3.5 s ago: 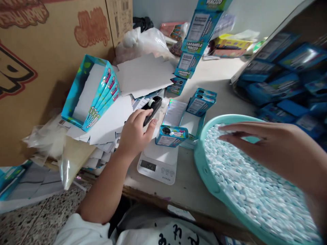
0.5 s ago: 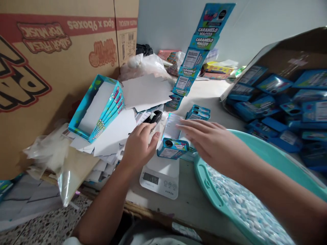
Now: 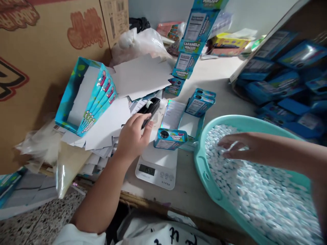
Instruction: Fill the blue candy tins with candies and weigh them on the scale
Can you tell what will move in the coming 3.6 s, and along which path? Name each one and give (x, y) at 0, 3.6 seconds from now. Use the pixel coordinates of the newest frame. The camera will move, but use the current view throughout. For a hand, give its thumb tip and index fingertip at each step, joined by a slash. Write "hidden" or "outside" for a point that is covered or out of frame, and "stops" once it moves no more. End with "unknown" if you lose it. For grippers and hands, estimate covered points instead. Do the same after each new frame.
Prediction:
left hand: (151, 121)/(152, 116) (226, 183)/(228, 186)
right hand: (222, 146)/(216, 148) (308, 113)/(308, 117)

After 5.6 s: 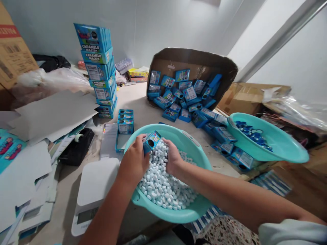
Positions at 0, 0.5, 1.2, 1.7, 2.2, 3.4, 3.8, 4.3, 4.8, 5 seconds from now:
blue candy tin: (151, 143) (154, 146) (156, 148) (153, 146) (150, 144) (151, 143) (150, 144) (148, 140) (145, 138) (145, 139)
handful of white candies: hidden (175, 126) (168, 134) (158, 141) (156, 137) hidden hidden hidden hidden hidden
left hand: (146, 149)/(147, 136) (152, 152)/(152, 139) (153, 154)/(154, 143) (152, 153)/(152, 142) (150, 149)/(147, 140) (150, 149)/(146, 140) (151, 149)/(148, 141) (147, 146)/(142, 138) (145, 145)/(139, 138) (145, 144)/(140, 137)

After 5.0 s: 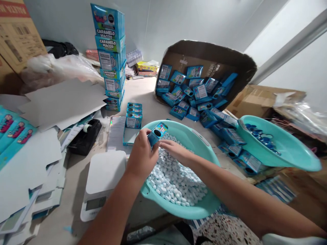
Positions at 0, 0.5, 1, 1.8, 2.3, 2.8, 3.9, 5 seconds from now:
blue candy tin: (157, 134) (158, 134) (168, 141) (168, 143) (166, 144) (167, 143) (161, 140) (158, 139)
handful of white candies: hidden (167, 144) (191, 127) (186, 127) (179, 128) (173, 131) (166, 137) hidden
left hand: (156, 140)/(151, 132) (159, 140)/(151, 131) (161, 148)/(162, 139) (163, 150)/(164, 140) (163, 151)/(165, 143) (162, 151)/(164, 144) (162, 146)/(160, 136) (160, 146)/(159, 138)
right hand: (153, 142)/(153, 145) (166, 130)/(159, 133) (194, 113)/(192, 118) (195, 103)/(191, 118) (191, 103)/(184, 120) (189, 105)/(177, 124) (167, 135)/(166, 136) (166, 149)/(151, 148)

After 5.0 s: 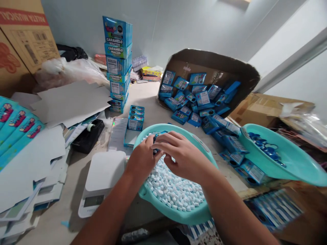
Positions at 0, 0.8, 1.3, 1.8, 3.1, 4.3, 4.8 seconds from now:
blue candy tin: (158, 141) (158, 140) (160, 140) (167, 146) (165, 146) (165, 146) (168, 147)

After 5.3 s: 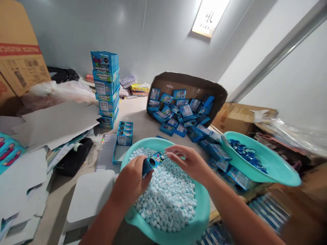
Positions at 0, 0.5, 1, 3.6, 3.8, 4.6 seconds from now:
blue candy tin: (152, 163) (152, 162) (149, 158) (89, 174) (91, 175) (126, 161)
left hand: (150, 168)/(149, 159) (150, 169)/(149, 160) (148, 165)/(145, 155) (84, 185)/(75, 163) (91, 184)/(88, 167) (118, 164)/(135, 158)
right hand: (166, 153)/(165, 154) (160, 152)/(159, 158) (146, 147)/(151, 154) unknown

